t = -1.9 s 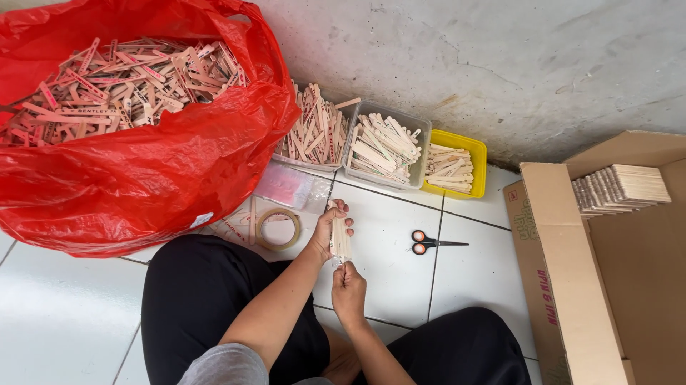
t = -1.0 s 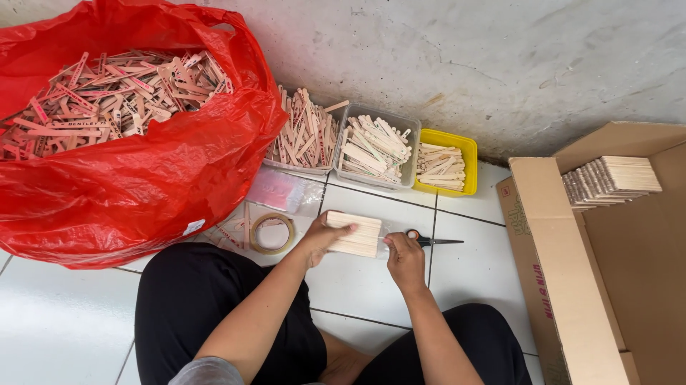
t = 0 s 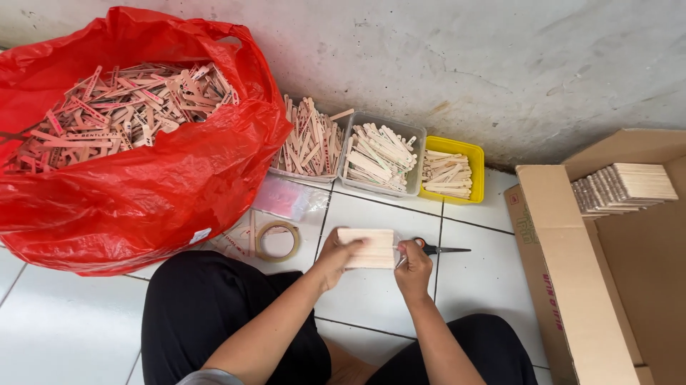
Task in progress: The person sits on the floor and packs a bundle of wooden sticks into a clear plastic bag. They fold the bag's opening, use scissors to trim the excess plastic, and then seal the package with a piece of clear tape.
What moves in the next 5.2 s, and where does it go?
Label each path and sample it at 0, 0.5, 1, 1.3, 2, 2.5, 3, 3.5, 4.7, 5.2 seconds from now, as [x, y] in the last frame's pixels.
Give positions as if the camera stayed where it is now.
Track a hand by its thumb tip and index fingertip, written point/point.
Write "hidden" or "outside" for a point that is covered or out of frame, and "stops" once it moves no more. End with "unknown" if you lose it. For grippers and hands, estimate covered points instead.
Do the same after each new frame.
clear plastic bag of wooden sticks: [368, 248] [373, 237] [368, 224] [394, 219] [399, 229] [403, 235] [378, 227] [371, 237] [370, 226] [355, 230]
left hand: [367, 241]/[353, 232] [348, 210]/[347, 208] [336, 207]/[332, 204] [377, 225]/[370, 217] [376, 222]/[368, 210] [379, 223]/[371, 218] [355, 208]/[358, 224] [358, 216]/[355, 226] [352, 210]/[355, 210] [362, 216]/[348, 215]
right hand: [408, 246]/[399, 251] [409, 241]/[398, 244] [411, 247]/[400, 236] [388, 237]/[385, 228] [377, 239]/[387, 223] [377, 236]/[405, 217] [371, 246]/[380, 233] [412, 238]/[407, 248] [402, 239]/[401, 250] [398, 242]/[395, 253]

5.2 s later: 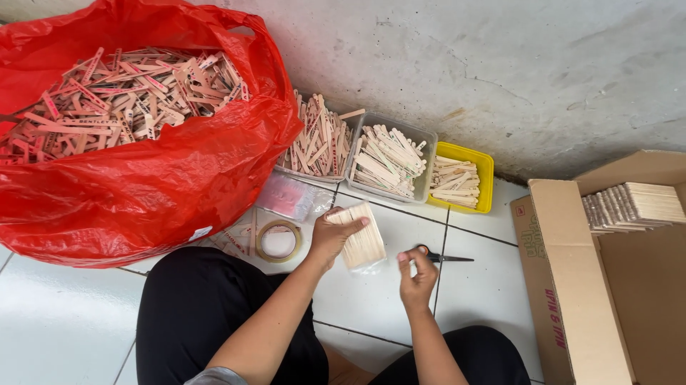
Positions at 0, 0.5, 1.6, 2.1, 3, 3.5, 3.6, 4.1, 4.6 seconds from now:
clear plastic bag of wooden sticks: [359, 236] [375, 266] [383, 270] [382, 276] [383, 276] [359, 241] [357, 241] [362, 243] [363, 233]
left hand: [368, 222]/[353, 220] [388, 245]/[385, 243] [400, 261]/[391, 250] [397, 266]/[385, 258] [398, 269]/[385, 257] [361, 223]/[351, 217] [360, 223]/[348, 217] [366, 230]/[347, 220] [362, 223]/[335, 216]
right hand: [403, 252]/[399, 262] [393, 245]/[390, 248] [401, 240]/[399, 247] [397, 243]/[396, 246] [398, 244]/[397, 247] [376, 280]/[380, 293] [375, 282]/[377, 292] [380, 279]/[380, 291] [389, 264]/[388, 255]

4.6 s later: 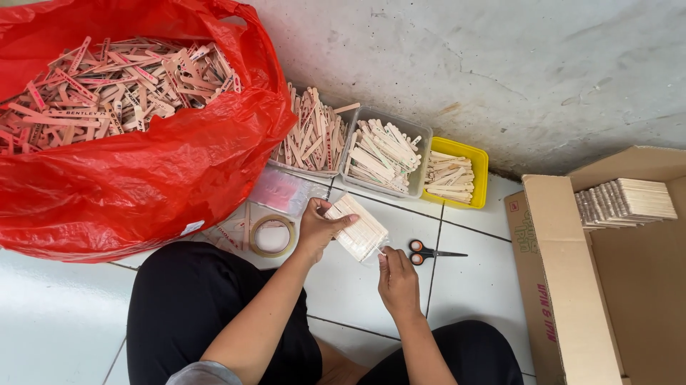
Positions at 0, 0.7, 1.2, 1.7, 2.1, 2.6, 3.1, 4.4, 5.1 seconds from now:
clear plastic bag of wooden sticks: [357, 227] [348, 224] [345, 225] [351, 224] [353, 219] [357, 221] [363, 233] [364, 241] [364, 244]
left hand: [356, 217]/[329, 209] [364, 217]/[349, 214] [357, 212]/[339, 211] [364, 213]/[337, 193] [365, 212]/[344, 188] [373, 218]/[348, 195] [366, 229]/[358, 209] [356, 225]/[357, 215] [367, 229]/[368, 223]
right hand: [383, 258]/[382, 249] [352, 253]/[358, 260] [355, 253]/[355, 261] [359, 253]/[360, 259] [356, 253]/[362, 260] [364, 251]/[371, 254] [388, 246]/[389, 268] [402, 240]/[399, 248] [400, 245]/[397, 254]

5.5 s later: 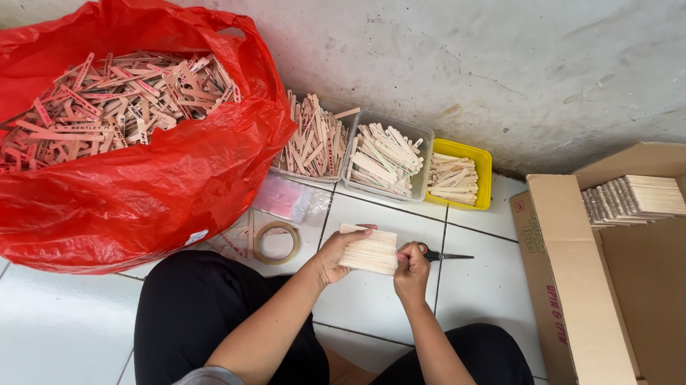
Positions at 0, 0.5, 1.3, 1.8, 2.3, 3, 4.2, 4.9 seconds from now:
clear plastic bag of wooden sticks: [369, 249] [376, 248] [375, 242] [384, 250] [386, 247] [385, 252] [380, 255] [379, 267]
left hand: [373, 231]/[375, 228] [379, 238]/[376, 229] [379, 231]/[373, 223] [398, 259]/[389, 244] [385, 258]/[387, 243] [384, 249]/[381, 250] [383, 250]/[375, 233] [383, 254]/[382, 246]
right hand: [403, 248]/[400, 260] [415, 246]/[414, 256] [427, 245]/[416, 238] [402, 242]/[410, 248] [387, 248]/[408, 227] [393, 247]/[386, 244] [376, 272]/[387, 239] [387, 255]/[392, 244]

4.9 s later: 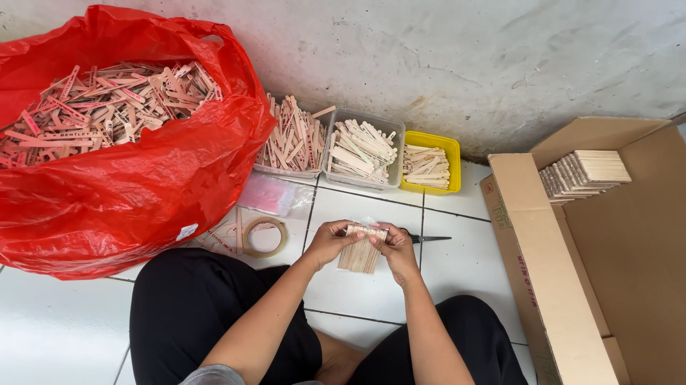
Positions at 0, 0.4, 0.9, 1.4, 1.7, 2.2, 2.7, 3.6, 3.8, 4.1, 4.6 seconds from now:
clear plastic bag of wooden sticks: [361, 248] [363, 250] [366, 250] [366, 253] [366, 225] [370, 222] [369, 220] [367, 224] [372, 221] [372, 221] [361, 252]
left hand: [364, 235]/[363, 229] [363, 233]/[363, 229] [359, 225]/[360, 225] [358, 223]/[358, 226] [360, 223]/[363, 220] [361, 222]/[365, 217] [369, 225]/[371, 218] [368, 222]/[370, 217] [368, 218]/[369, 214] [369, 218]/[370, 214] [362, 229]/[360, 223]
right hand: [368, 236]/[372, 226] [368, 239]/[370, 228] [381, 224]/[378, 222] [375, 225]/[374, 227] [376, 226]/[375, 218] [363, 222]/[365, 222] [371, 223]/[371, 224] [372, 223]/[371, 220] [382, 219]/[375, 218] [382, 221]/[375, 217] [362, 234]/[364, 226]

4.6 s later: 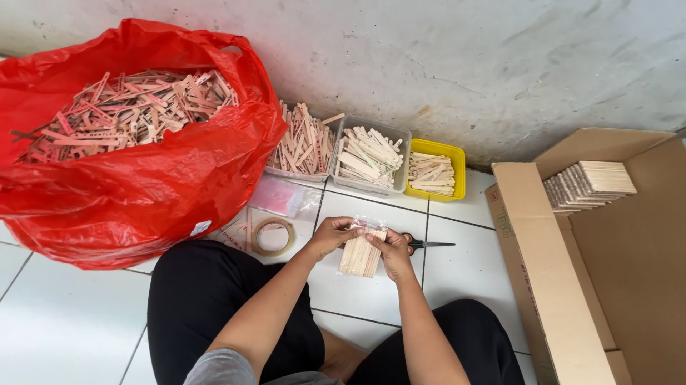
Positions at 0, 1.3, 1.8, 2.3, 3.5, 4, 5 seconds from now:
clear plastic bag of wooden sticks: [362, 250] [374, 266] stops
black and orange scissors: [420, 244] [420, 244] [418, 242] [422, 244] [376, 235] [366, 235] [376, 258]
roll of clear tape: [272, 236] hidden hidden [280, 233] [342, 251] [348, 249] [327, 255]
left hand: [365, 230]/[364, 224] [284, 257]/[285, 219] [290, 233]/[290, 234] [279, 244]/[295, 226] [342, 249]/[345, 225] [344, 243]/[345, 228] [335, 257]/[341, 227]
right hand: [365, 235]/[368, 227] [390, 233]/[397, 224] [412, 236]/[417, 231] [411, 235]/[422, 245] [351, 250]/[365, 232] [348, 241]/[362, 233] [379, 277]/[372, 253]

